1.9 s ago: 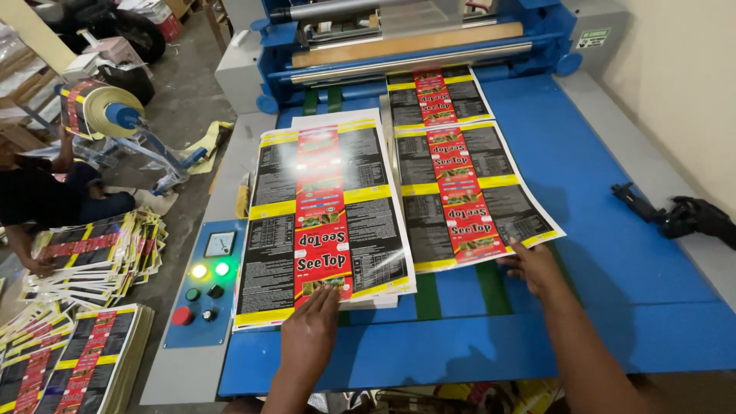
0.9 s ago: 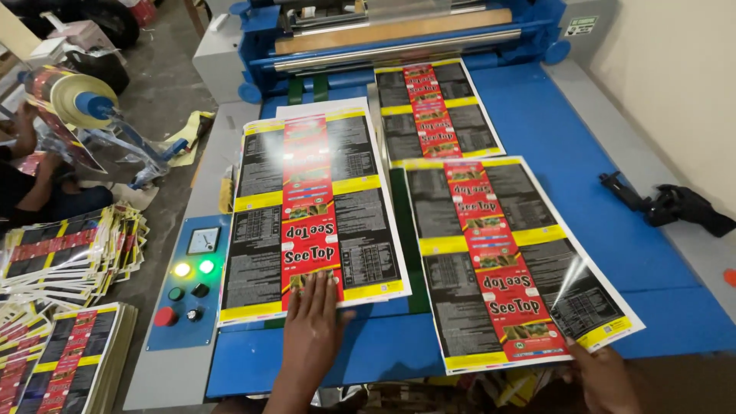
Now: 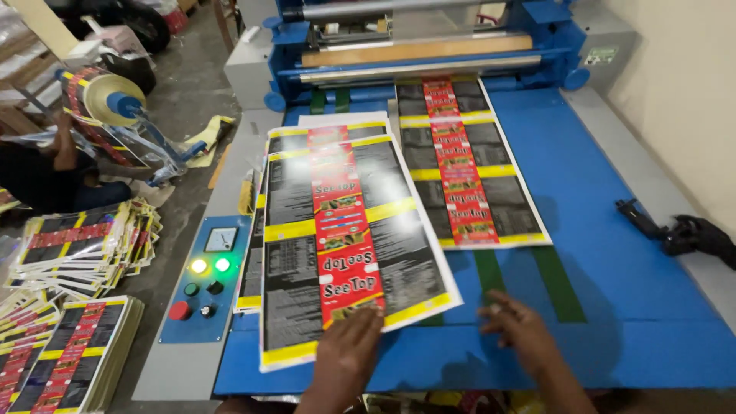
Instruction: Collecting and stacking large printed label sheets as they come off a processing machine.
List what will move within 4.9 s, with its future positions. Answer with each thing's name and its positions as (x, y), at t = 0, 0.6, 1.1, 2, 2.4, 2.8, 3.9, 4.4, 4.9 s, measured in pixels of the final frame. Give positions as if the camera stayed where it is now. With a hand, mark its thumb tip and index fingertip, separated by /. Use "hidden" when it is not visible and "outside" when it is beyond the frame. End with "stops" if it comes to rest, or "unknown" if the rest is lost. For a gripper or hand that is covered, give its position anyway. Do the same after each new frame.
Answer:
printed SeeTop label sheet: (342, 221) (474, 244) (482, 247) (450, 117) (450, 117) (450, 117) hidden hidden hidden
printed SeeTop label sheet: hidden (330, 196) (330, 204) (349, 209) (423, 235) (491, 238) (446, 110) stops
printed SeeTop label sheet: hidden hidden hidden hidden (319, 201) (319, 201) (364, 219) (475, 220) (460, 181)
left hand: (372, 341)/(378, 315) (375, 309)/(360, 275) (347, 312)/(344, 290) (397, 335)/(399, 310) (389, 323)/(377, 291) (336, 311)/(333, 289) (417, 342)/(422, 314) (349, 315)/(325, 275) (334, 317)/(330, 291)
right hand: (494, 309)/(490, 295) (576, 349)/(579, 346) (562, 338)/(559, 349) (458, 319)/(450, 313) (530, 325)/(526, 324) (574, 320)/(570, 322) (448, 315)/(441, 311) (564, 322)/(560, 320) (508, 244)/(502, 243)

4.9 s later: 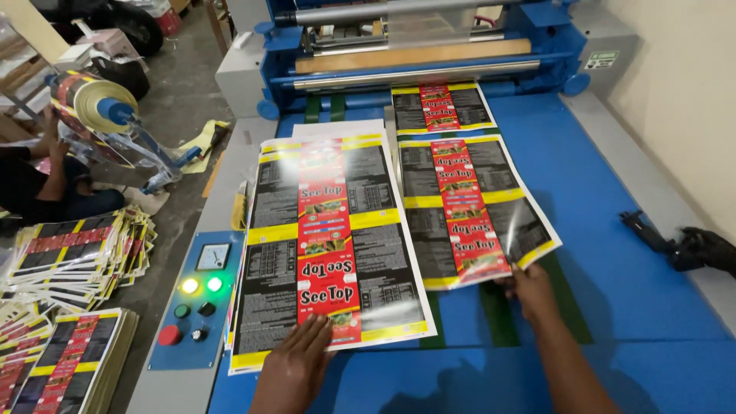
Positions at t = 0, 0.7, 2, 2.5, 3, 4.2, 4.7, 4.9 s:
printed SeeTop label sheet: (462, 202) (453, 147) (453, 147) hidden hidden hidden hidden hidden
printed SeeTop label sheet: (323, 227) (386, 240) (465, 158) (465, 158) (465, 158) hidden hidden hidden
printed SeeTop label sheet: hidden (282, 227) (324, 232) (461, 262) (482, 255) (459, 126) stops
printed SeeTop label sheet: hidden hidden hidden (320, 227) (324, 234) (420, 252) (488, 254) (471, 228)
left hand: (332, 355)/(327, 326) (412, 363)/(415, 339) (343, 342)/(346, 323) (453, 387)/(449, 354) (359, 352)/(353, 331) (475, 401)/(468, 364) (360, 347)/(352, 320) (357, 344)/(354, 323)
right hand: (512, 265)/(507, 264) (452, 353)/(444, 328) (490, 273)/(494, 262) (531, 348)/(528, 352) (541, 329)/(538, 334) (515, 353)/(505, 350) (560, 338)/(558, 343) (530, 301)/(531, 311)

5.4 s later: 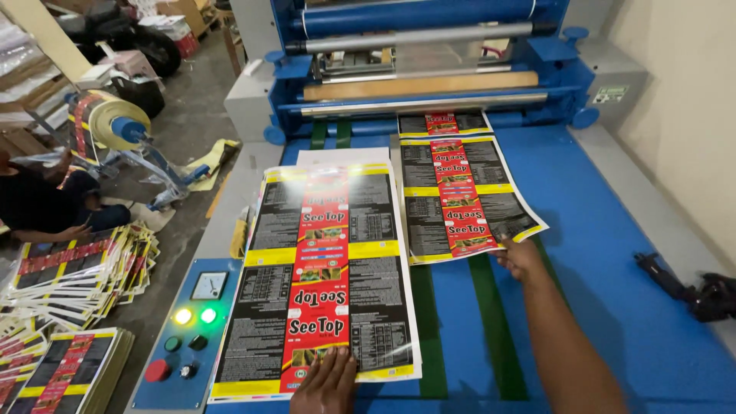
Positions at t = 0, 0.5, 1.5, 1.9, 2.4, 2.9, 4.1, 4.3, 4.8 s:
printed SeeTop label sheet: (458, 191) (448, 126) (448, 126) (448, 126) hidden hidden hidden hidden hidden
printed SeeTop label sheet: (321, 253) (387, 294) (465, 201) (475, 179) (475, 179) (475, 179) hidden hidden hidden
printed SeeTop label sheet: hidden (285, 256) (324, 252) (331, 253) (486, 277) (474, 238) (445, 145) stops
printed SeeTop label sheet: hidden hidden hidden hidden (324, 249) (323, 253) (493, 331) (485, 322) (470, 215)
left hand: (352, 378)/(349, 359) (432, 405)/(436, 380) (341, 388)/(337, 358) (334, 369)/(338, 348) (398, 395)/(391, 366) (336, 384)/(341, 360) (199, 371)/(178, 377) (195, 372)/(183, 377) (252, 380)/(239, 370)

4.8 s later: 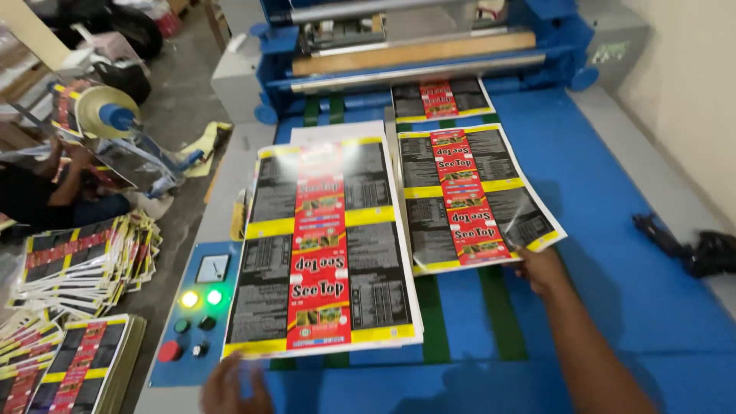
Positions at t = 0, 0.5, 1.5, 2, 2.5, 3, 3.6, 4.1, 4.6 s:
printed SeeTop label sheet: (462, 191) (454, 123) (454, 123) (454, 123) hidden hidden hidden hidden hidden
printed SeeTop label sheet: (320, 224) (318, 224) (469, 226) (458, 169) (450, 120) (450, 120) (450, 120) hidden hidden
printed SeeTop label sheet: hidden hidden (336, 239) (318, 228) (370, 235) (510, 256) (464, 186) (421, 151) (421, 151)
printed SeeTop label sheet: hidden hidden hidden hidden hidden (326, 232) (323, 233) (372, 244) hidden
left hand: (258, 361)/(245, 353) (309, 344)/(306, 328) (368, 364)/(352, 322) (309, 357)/(309, 347) unknown
right hand: (516, 247)/(516, 244) (504, 261)/(508, 252) (528, 323)/(526, 319) (489, 227)/(487, 223) (457, 291)/(452, 276) (546, 339)/(539, 336) (504, 253)/(500, 250) unknown

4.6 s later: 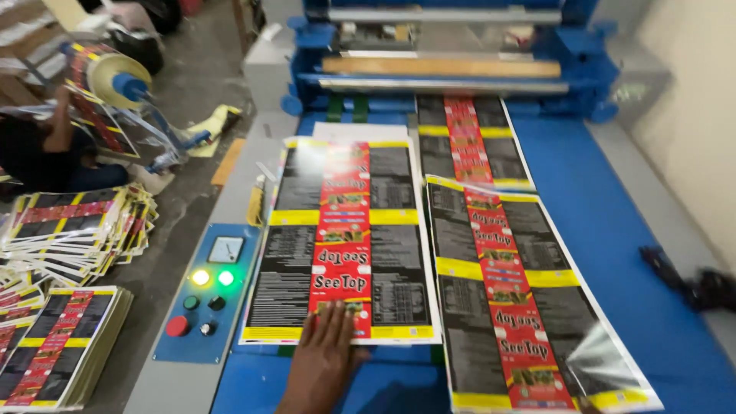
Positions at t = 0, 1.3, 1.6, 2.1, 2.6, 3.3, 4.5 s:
printed SeeTop label sheet: (344, 219) (431, 246) (505, 264) (523, 250) (556, 166) stops
printed SeeTop label sheet: hidden (334, 218) (334, 218) (350, 228) (348, 221) (494, 273) (491, 120)
printed SeeTop label sheet: hidden hidden hidden hidden hidden (347, 216) (398, 239)
left hand: (364, 355)/(346, 314) (439, 376)/(440, 357) (366, 346)/(349, 307) (334, 345)/(341, 322) (335, 337)/(339, 313) (367, 352)/(346, 305) (402, 366)/(408, 343)

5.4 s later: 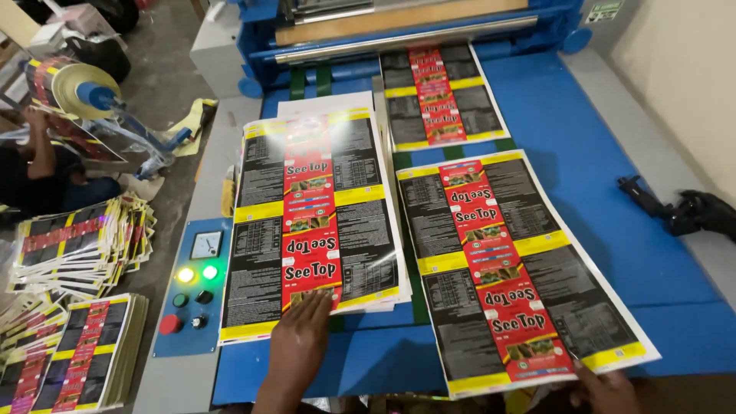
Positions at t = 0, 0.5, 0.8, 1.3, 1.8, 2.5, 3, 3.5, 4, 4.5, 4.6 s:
printed SeeTop label sheet: (491, 254) (454, 181) (454, 157) (454, 157) (454, 157) (454, 157) hidden hidden hidden hidden hidden
printed SeeTop label sheet: (308, 204) (306, 204) (302, 212) outside (526, 348) (447, 148) stops
printed SeeTop label sheet: hidden hidden hidden (298, 247) (298, 247) (312, 231) (395, 265) (501, 265) (465, 207) (448, 160) (448, 160)
printed SeeTop label sheet: hidden hidden hidden hidden hidden hidden (272, 203) (310, 206) (309, 213) (359, 238) (378, 249)
left hand: (319, 319)/(325, 295) (328, 320)/(326, 301) (326, 318)/(329, 299) (438, 387)/(432, 350) (320, 313)/(293, 281) (319, 314)/(318, 293) (395, 365)/(383, 332) (324, 316)/(318, 295) (319, 320)/(318, 308) (406, 368)/(409, 349) (434, 385)/(433, 359)
right hand: (573, 364)/(574, 349) (504, 252)/(501, 250) (502, 274)/(504, 264) (496, 333)/(489, 331) (562, 326)/(556, 318) (498, 290)/(497, 275) (487, 335)/(480, 331) (565, 359)/(559, 350) (499, 261)/(495, 257) (460, 358)/(450, 330) (473, 352)/(469, 338)

